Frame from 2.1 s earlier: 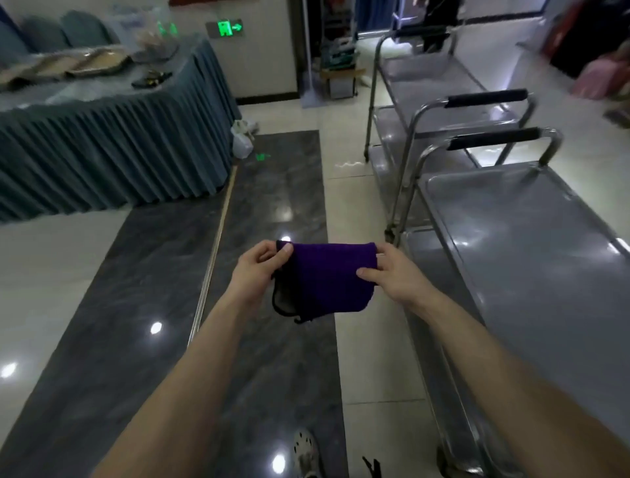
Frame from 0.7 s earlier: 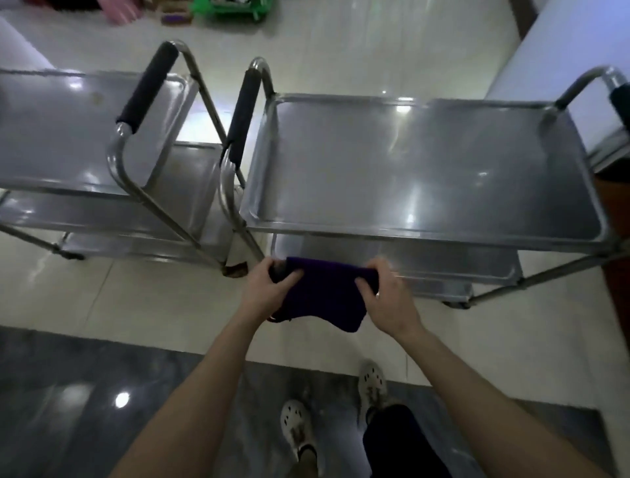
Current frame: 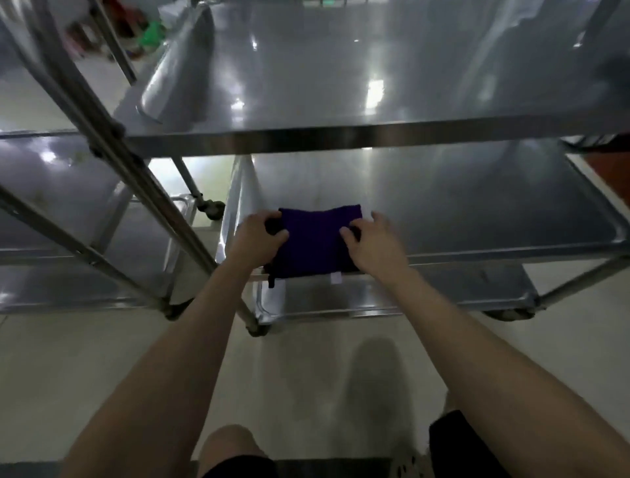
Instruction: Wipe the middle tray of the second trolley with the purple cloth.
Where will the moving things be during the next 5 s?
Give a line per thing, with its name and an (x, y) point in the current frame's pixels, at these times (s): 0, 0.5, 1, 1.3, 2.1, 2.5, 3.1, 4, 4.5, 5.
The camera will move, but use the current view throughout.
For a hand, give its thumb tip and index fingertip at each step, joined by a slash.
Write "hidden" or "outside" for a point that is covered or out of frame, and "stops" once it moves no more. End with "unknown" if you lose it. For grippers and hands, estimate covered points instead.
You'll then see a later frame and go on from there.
purple cloth: (314, 240) (314, 242) (277, 239) (274, 186) (381, 195) (262, 184) (282, 173) (404, 221) (399, 226) (355, 175)
left hand: (285, 231)/(283, 215) (213, 222)/(195, 222) (209, 208)/(207, 236) (209, 210)/(206, 235) (214, 205)/(205, 223) (212, 199)/(208, 218) (214, 202)/(210, 223) (208, 219)/(183, 225) (329, 219)/(316, 202) (323, 214)/(313, 196)
right hand: (348, 231)/(353, 228) (289, 249)/(300, 222) (248, 250)/(260, 223) (245, 195)/(258, 173) (353, 196)/(370, 181) (229, 195)/(245, 175) (250, 182)/(269, 160) (371, 226)/(389, 204) (370, 234)/(381, 206) (333, 191)/(332, 170)

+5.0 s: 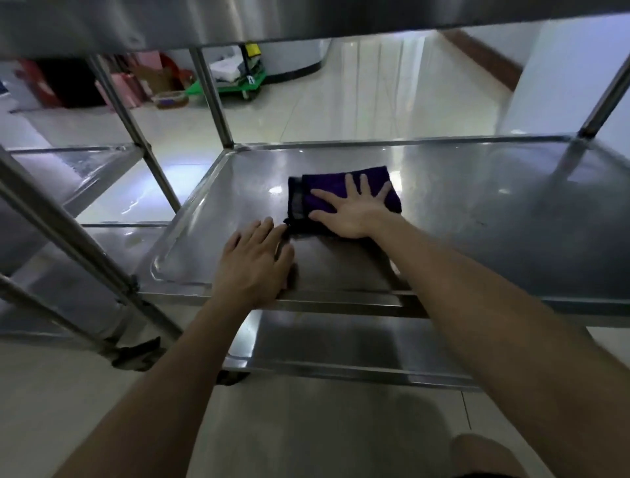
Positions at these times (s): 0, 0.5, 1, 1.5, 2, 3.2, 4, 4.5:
purple cloth: (344, 198) (361, 233) (515, 249) outside (432, 201) (617, 205) outside (506, 271)
left hand: (287, 242)/(282, 220) (284, 240)/(285, 222) (320, 234)/(312, 223) (407, 251)/(390, 240) (416, 241)/(395, 219) (417, 242)/(401, 226) (432, 237)/(417, 237) (412, 229)/(402, 222)
right hand: (311, 215)/(316, 192) (296, 241)/(337, 209) (459, 255)/(458, 222) (578, 239)/(591, 211) (390, 209)/(390, 188) (574, 194)/(575, 179) outside (458, 269)/(454, 232)

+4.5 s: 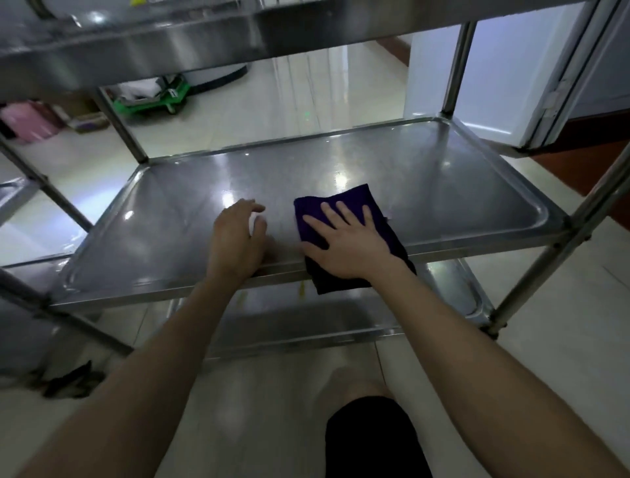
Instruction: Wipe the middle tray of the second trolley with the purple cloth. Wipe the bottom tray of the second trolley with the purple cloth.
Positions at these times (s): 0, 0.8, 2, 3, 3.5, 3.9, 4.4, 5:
purple cloth: (348, 238) (253, 216) (185, 233) (177, 205) (126, 270) (149, 285) (162, 284) (198, 384)
left hand: (260, 216)/(262, 212) (171, 225)/(172, 214) (109, 228)/(112, 224) (18, 231)/(20, 256) (22, 229)/(24, 254) (42, 256)/(16, 259) (136, 309)/(135, 295) (184, 369)/(181, 358)
right hand: (305, 243)/(309, 213) (206, 222)/(215, 201) (146, 240)/(156, 220) (133, 210)/(150, 192) (65, 281)/(81, 252) (118, 305)/(112, 265) (163, 258)/(171, 241) (230, 365)/(230, 367)

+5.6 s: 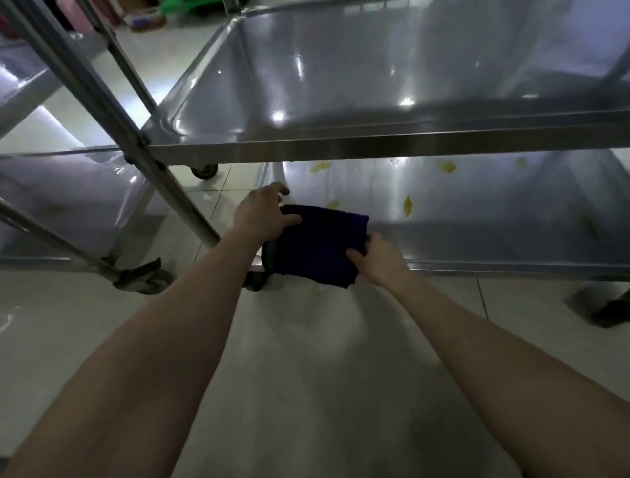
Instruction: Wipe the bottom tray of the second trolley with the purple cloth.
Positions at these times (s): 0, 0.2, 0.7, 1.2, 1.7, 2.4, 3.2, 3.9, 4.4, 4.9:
purple cloth: (317, 244) (316, 248) (297, 248) (296, 203) (294, 237) (332, 203) (410, 230) (293, 233) (414, 241) (410, 245)
left hand: (299, 218)/(288, 195) (282, 243)/(269, 248) (224, 203)/(220, 217) (221, 207)/(224, 225) (220, 209)/(220, 226) (221, 211)/(224, 230) (223, 213)/(224, 229) (222, 212)/(226, 228) (225, 221)/(208, 231) (339, 238)/(331, 219)
right hand: (351, 249)/(363, 245) (340, 258)/(351, 241) (271, 256)/(293, 230) (269, 205)/(289, 183) (272, 248)/(285, 221) (301, 209)/(326, 185) (379, 229)/(403, 205) (261, 244)/(273, 216) (378, 245)/(396, 219) (371, 249)/(390, 220)

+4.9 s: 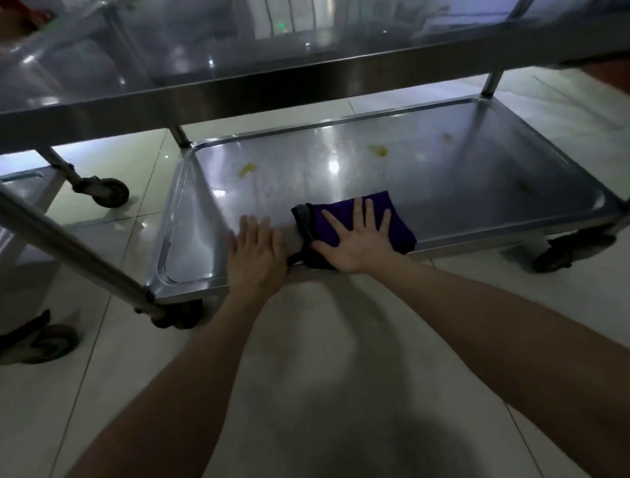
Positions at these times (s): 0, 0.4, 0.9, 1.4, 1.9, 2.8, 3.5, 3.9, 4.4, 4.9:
purple cloth: (354, 230) (348, 237) (451, 216) (373, 204) (441, 202) (471, 181) (548, 198) (452, 215) (469, 197) (336, 237)
left hand: (276, 236)/(264, 218) (243, 246)/(227, 226) (310, 230)/(290, 203) (294, 226)/(270, 202) (381, 211)/(361, 187) (381, 209)/(362, 189) (382, 209)/(363, 188) (377, 208)/(366, 184) (275, 222)/(262, 205) (262, 219)/(256, 203)
right hand: (314, 242)/(328, 208) (314, 248)/(319, 217) (402, 216)/(425, 187) (343, 209)/(344, 184) (407, 208)/(411, 182) (443, 182)/(443, 162) (514, 192)/(524, 172) (425, 225)/(420, 197) (425, 192)/(446, 171) (317, 256)/(304, 233)

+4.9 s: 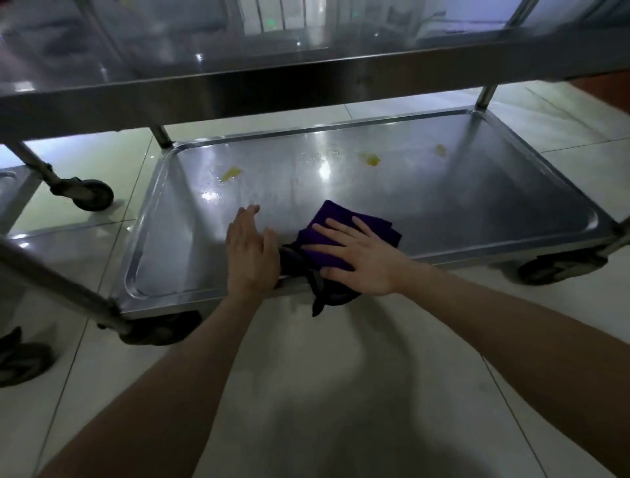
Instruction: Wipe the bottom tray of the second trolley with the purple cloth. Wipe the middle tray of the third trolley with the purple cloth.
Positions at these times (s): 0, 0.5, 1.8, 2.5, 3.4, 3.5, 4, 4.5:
purple cloth: (343, 248) (320, 208) (183, 231) (239, 285) hidden hidden hidden hidden
left hand: (264, 229)/(256, 211) (204, 244)/(194, 225) (69, 286)/(75, 284) (124, 328)/(111, 316) unknown
right hand: (322, 269)/(307, 243) (278, 215)/(293, 187) (121, 247)/(158, 210) (229, 316)/(203, 295) unknown

